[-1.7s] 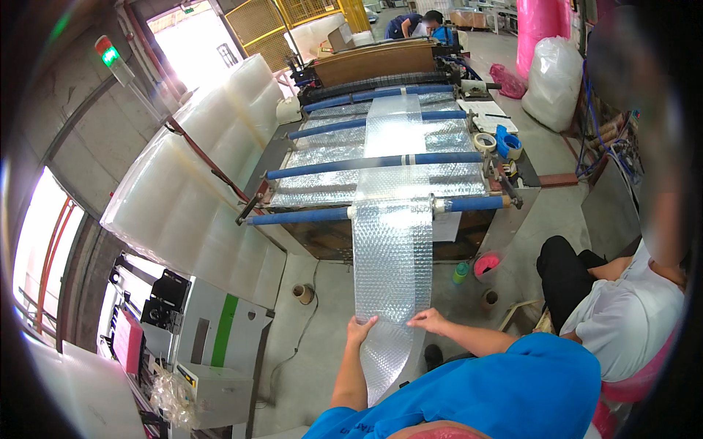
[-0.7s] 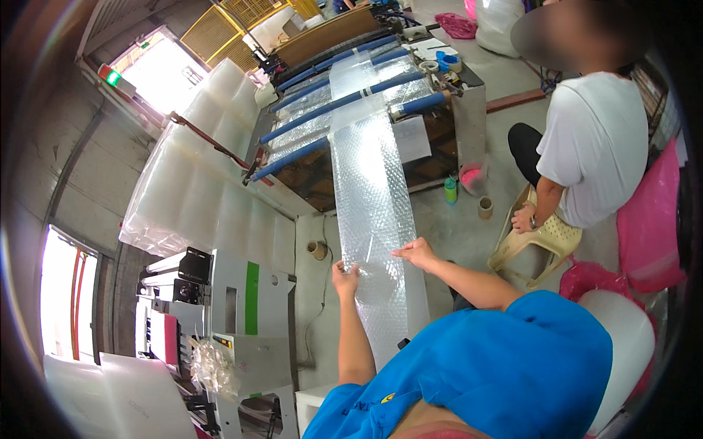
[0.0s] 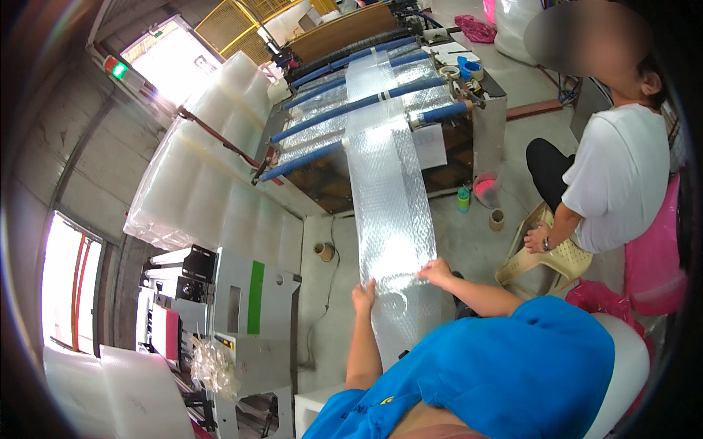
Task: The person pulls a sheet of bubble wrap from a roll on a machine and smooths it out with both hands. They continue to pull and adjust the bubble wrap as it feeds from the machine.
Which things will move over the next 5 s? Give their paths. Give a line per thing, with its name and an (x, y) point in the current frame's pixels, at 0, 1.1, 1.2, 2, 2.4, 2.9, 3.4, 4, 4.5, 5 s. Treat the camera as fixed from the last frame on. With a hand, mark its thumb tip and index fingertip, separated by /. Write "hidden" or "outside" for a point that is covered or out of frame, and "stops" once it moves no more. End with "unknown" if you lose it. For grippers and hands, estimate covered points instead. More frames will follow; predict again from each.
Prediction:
long clear bubble wrap sheet: (389, 200) (386, 174) (386, 178) (386, 197) (388, 206) (392, 219) (394, 190) (389, 177) (392, 185) (390, 208)
left hand: (375, 281)/(363, 285) (376, 212)/(366, 221) (379, 225)/(368, 235) (381, 270)/(363, 269) (374, 286)/(361, 286) (376, 289)/(368, 290) (381, 264)/(374, 271) (379, 224)/(371, 235) (387, 248)/(376, 258) (381, 268)/(368, 273)
right hand: (418, 276)/(424, 275) (408, 199)/(412, 199) (408, 201)/(412, 203) (413, 265)/(415, 265) (411, 264)/(412, 264) (417, 270)/(421, 271) (420, 247)/(425, 248) (411, 199)/(415, 201) (420, 233)/(419, 235) (423, 264)/(422, 267)

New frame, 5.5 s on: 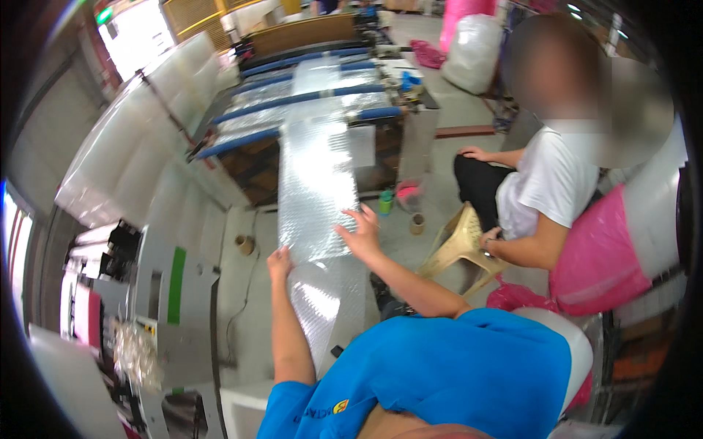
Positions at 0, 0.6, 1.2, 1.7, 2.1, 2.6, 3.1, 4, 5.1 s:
long clear bubble wrap sheet: (316, 198) (317, 192) (306, 172) (311, 178) (317, 170) (319, 188) (318, 195) (302, 195) (306, 167)
left hand: (286, 246)/(286, 253) (295, 257)/(294, 267) (293, 200)/(293, 209) (293, 205)/(293, 216) (302, 210)/(294, 220) (304, 258)/(293, 267) (289, 256)/(283, 262) (290, 229)/(279, 233) (294, 196)/(282, 203)
right hand: (337, 228)/(344, 215) (530, 244)/(359, 329) (336, 51)/(277, 86) (451, 55)/(447, 66) (342, 194)/(344, 195) (347, 235)/(347, 243) (349, 225)/(350, 235) (354, 87)/(340, 87) (310, 142)/(299, 150)

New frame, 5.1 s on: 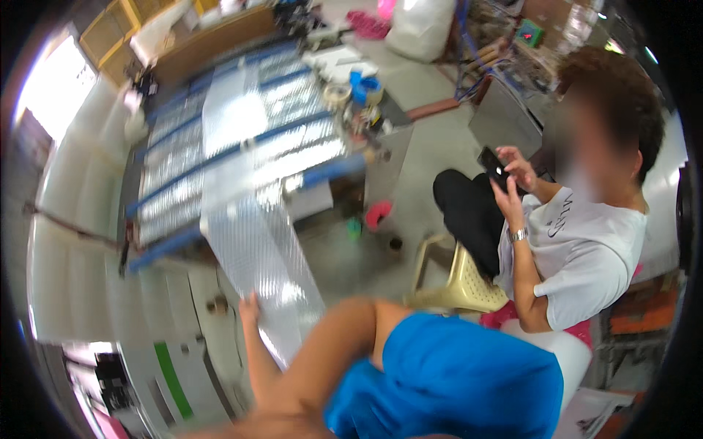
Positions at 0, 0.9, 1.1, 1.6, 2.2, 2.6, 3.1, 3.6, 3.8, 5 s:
long clear bubble wrap sheet: (253, 241) (263, 247) (261, 243) (264, 241) (252, 240) (261, 261) (270, 311) (277, 291) (272, 278) (247, 232)
left hand: (253, 289)/(243, 294) (267, 317)/(263, 326) (268, 316)/(266, 324) (266, 306)/(260, 311) (239, 273)/(237, 276) (291, 341)/(277, 344) (253, 374)/(258, 374) (276, 358)/(272, 361) (277, 351)/(277, 355) (245, 295)/(245, 299)
right hand: outside (315, 293)/(316, 296) (316, 292)/(319, 294) (312, 278)/(317, 281) (285, 232)/(285, 237) (319, 330)/(321, 330) (323, 339)/(327, 340) (330, 334)/(334, 334) (331, 331)/(338, 332) (299, 273)/(305, 272)

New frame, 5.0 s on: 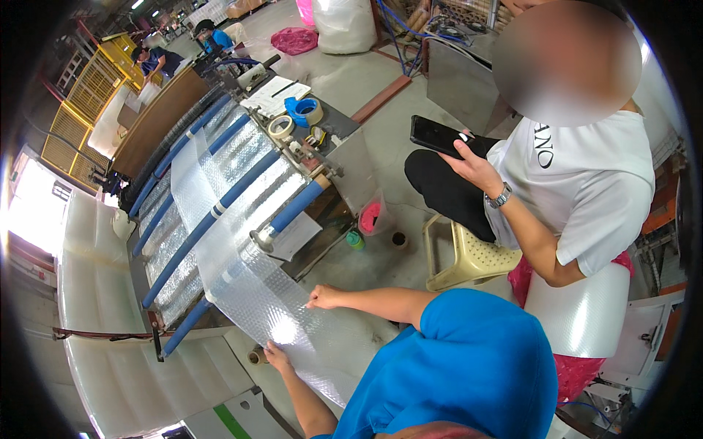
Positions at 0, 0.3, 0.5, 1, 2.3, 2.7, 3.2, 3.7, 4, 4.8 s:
long clear bubble wrap sheet: (250, 285) (251, 289) (247, 288) (264, 304) (290, 321) (271, 296) (250, 289) (254, 297) (251, 293) (264, 295)
left hand: (269, 342)/(271, 345) (260, 340)/(263, 342) (276, 348)/(278, 347) (316, 374)/(321, 371) (327, 390)/(326, 392) (301, 361)/(298, 365) (261, 337)/(262, 341) (263, 345)/(267, 353) (290, 349)/(281, 357) (310, 360)/(306, 364)
right hand: (308, 307)/(314, 305) (304, 299)/(304, 287) (308, 344)/(307, 337) (336, 392)/(339, 394) (365, 358)/(367, 357) (339, 329)/(341, 330) (297, 299)/(301, 301) (297, 302)/(300, 304) (299, 302)/(303, 304) (380, 208)/(400, 177)

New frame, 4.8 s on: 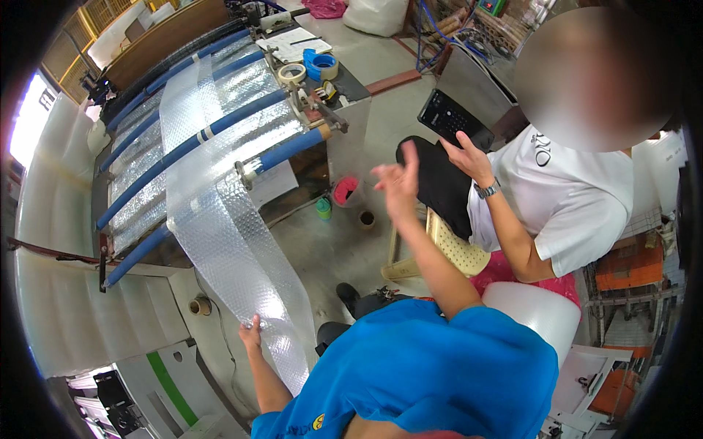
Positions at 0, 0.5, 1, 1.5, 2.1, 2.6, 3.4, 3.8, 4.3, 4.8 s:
long clear bubble wrap sheet: (225, 236) (221, 233) (219, 226) (220, 224) (247, 273) (246, 309) (229, 249) (227, 234) (219, 223) (247, 245)
left hand: (257, 316)/(252, 319) (262, 323)/(256, 326) (227, 280)/(221, 286) (239, 289)/(229, 294) (272, 358)/(257, 361) (257, 372)/(252, 371) (255, 323)/(243, 322) (238, 285)/(225, 288) (207, 241)/(198, 244) (276, 323)/(263, 329)
right hand: (383, 168)/(407, 148) (293, 303)/(296, 301) (261, 250)/(262, 252) (269, 265)/(269, 267) (308, 330)/(309, 329) (309, 339)/(312, 346) (314, 347)/(320, 348) (295, 309)/(302, 312) (263, 257)/(270, 262) (314, 314)/(310, 310)

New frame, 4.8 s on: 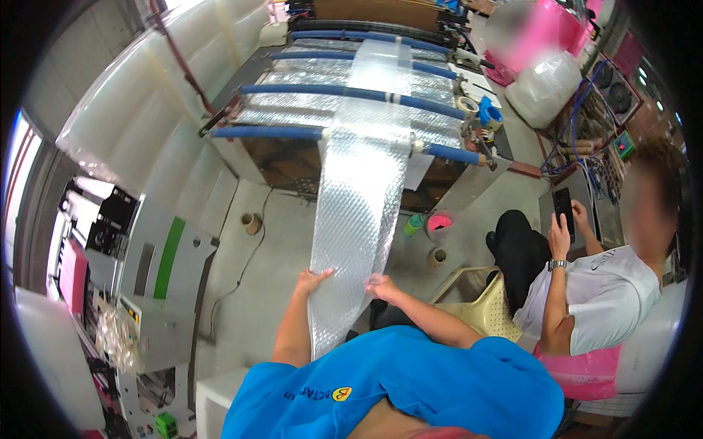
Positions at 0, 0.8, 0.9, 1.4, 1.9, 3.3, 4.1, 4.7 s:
long clear bubble wrap sheet: (358, 198) (348, 246) (352, 236) (355, 202) (348, 179) (361, 194) (350, 202) (343, 177)
left hand: (332, 272)/(311, 271) (314, 285)/(295, 278) (315, 285)/(296, 274) (310, 284)/(302, 284) (312, 259)/(305, 261) (336, 275)/(320, 274) (312, 270)/(300, 262) (309, 270)/(303, 273)
right hand: (367, 287)/(366, 282) (374, 299)/(368, 296) (371, 296)/(368, 291) (352, 296)/(357, 299) (354, 273)/(358, 274) (367, 310)/(368, 300) (365, 275)/(364, 277) (362, 283)/(360, 284)

